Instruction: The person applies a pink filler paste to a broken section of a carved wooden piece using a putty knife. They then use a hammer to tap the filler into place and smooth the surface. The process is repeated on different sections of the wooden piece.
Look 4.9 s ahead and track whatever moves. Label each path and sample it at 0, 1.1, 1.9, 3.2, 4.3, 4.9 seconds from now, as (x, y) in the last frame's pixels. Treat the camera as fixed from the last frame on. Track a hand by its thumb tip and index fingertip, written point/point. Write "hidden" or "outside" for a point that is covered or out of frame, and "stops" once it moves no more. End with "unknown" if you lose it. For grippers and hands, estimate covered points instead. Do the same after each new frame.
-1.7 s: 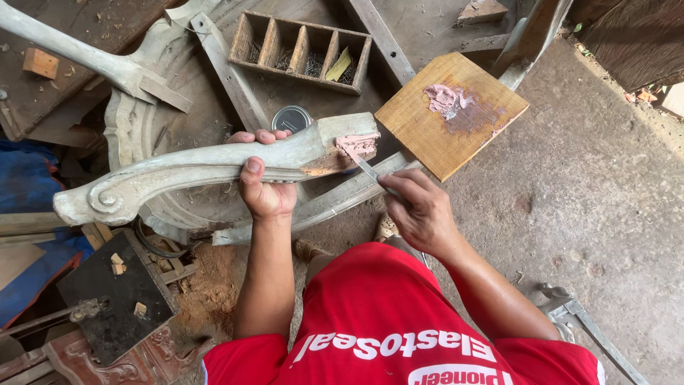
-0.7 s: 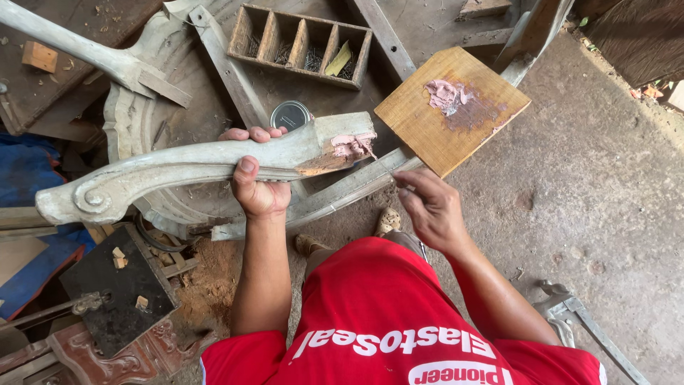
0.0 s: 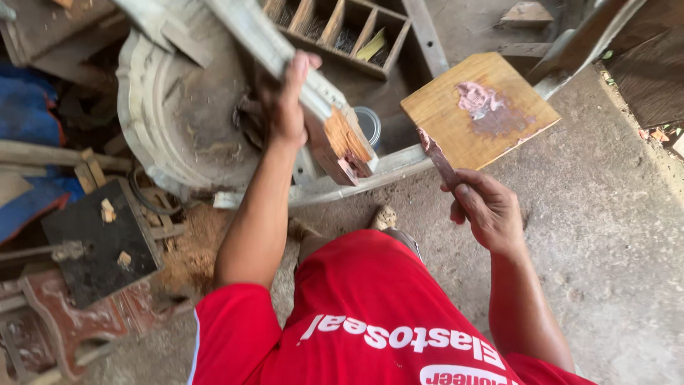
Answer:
carved white wooden furniture leg: (273, 53) (346, 55) (352, 59) (337, 65) hidden (95, 158)
metal putty knife: (441, 164) (372, 169) (380, 159) (372, 178) (477, 122) hidden
left hand: (301, 59)/(302, 48) (363, 24)/(336, 16) (368, 29)/(342, 23) (339, 33)/(334, 49) unknown
right hand: (457, 187)/(448, 177) (401, 180)/(392, 171) (402, 171)/(390, 161) (392, 189)/(383, 179) (492, 143)/(489, 136) (380, 190)/(384, 177)

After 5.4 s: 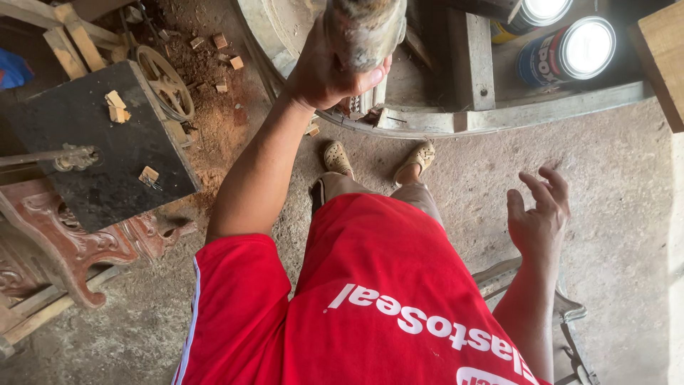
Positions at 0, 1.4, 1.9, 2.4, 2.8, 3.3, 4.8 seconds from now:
carved white wooden furniture leg: (364, 41) (411, 82) (400, 92) (390, 96) (388, 91) (372, 97) (471, 104)
claw hammer with wooden handle: (476, 5) (476, 5) (476, 5) (476, 5) (476, 5) outside (502, 248)
left hand: (377, 75)/(388, 40) (394, 100)/(425, 67) (398, 117)/(413, 85) (392, 121)/(405, 88) (400, 120)/(404, 83) (390, 122)/(393, 88) (440, 124)/(468, 101)
right hand: (512, 193)/(521, 176) (505, 190)/(513, 172) (503, 188)/(510, 171) (502, 185)/(509, 166) (494, 167)/(499, 147) (502, 31)/outside (471, 252)/(485, 246)

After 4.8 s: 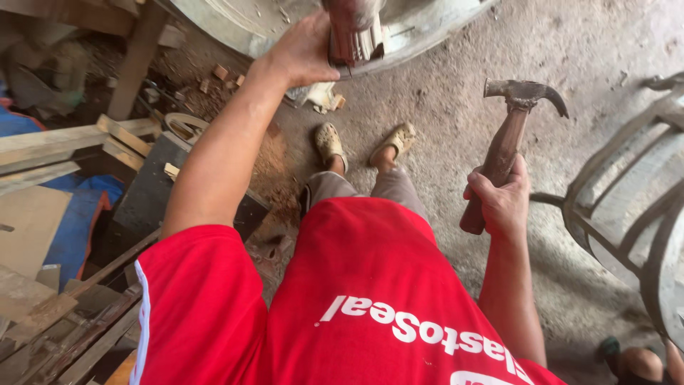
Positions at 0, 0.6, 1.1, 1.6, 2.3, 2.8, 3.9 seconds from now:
carved white wooden furniture leg: (355, 21) (357, 19) (362, 14) (311, 33) (299, 41) (309, 41) (300, 27)
claw hammer with wooden handle: (504, 144) (492, 130) (484, 138) (471, 85) (504, 48) (441, 94) (584, 50)
left hand: (343, 68)/(352, 21) (353, 71)/(364, 21) (351, 74)/(364, 17) (340, 86)/(350, 74) (342, 82)/(346, 27) (346, 82)/(360, 41) (353, 86)/(359, 33)
right hand: (473, 169)/(492, 150) (463, 161)/(481, 143) (460, 165)/(479, 136) (458, 116)/(491, 61) (479, 77)/(520, 13) (455, 95)/(470, 78) (506, 71)/(585, 3)

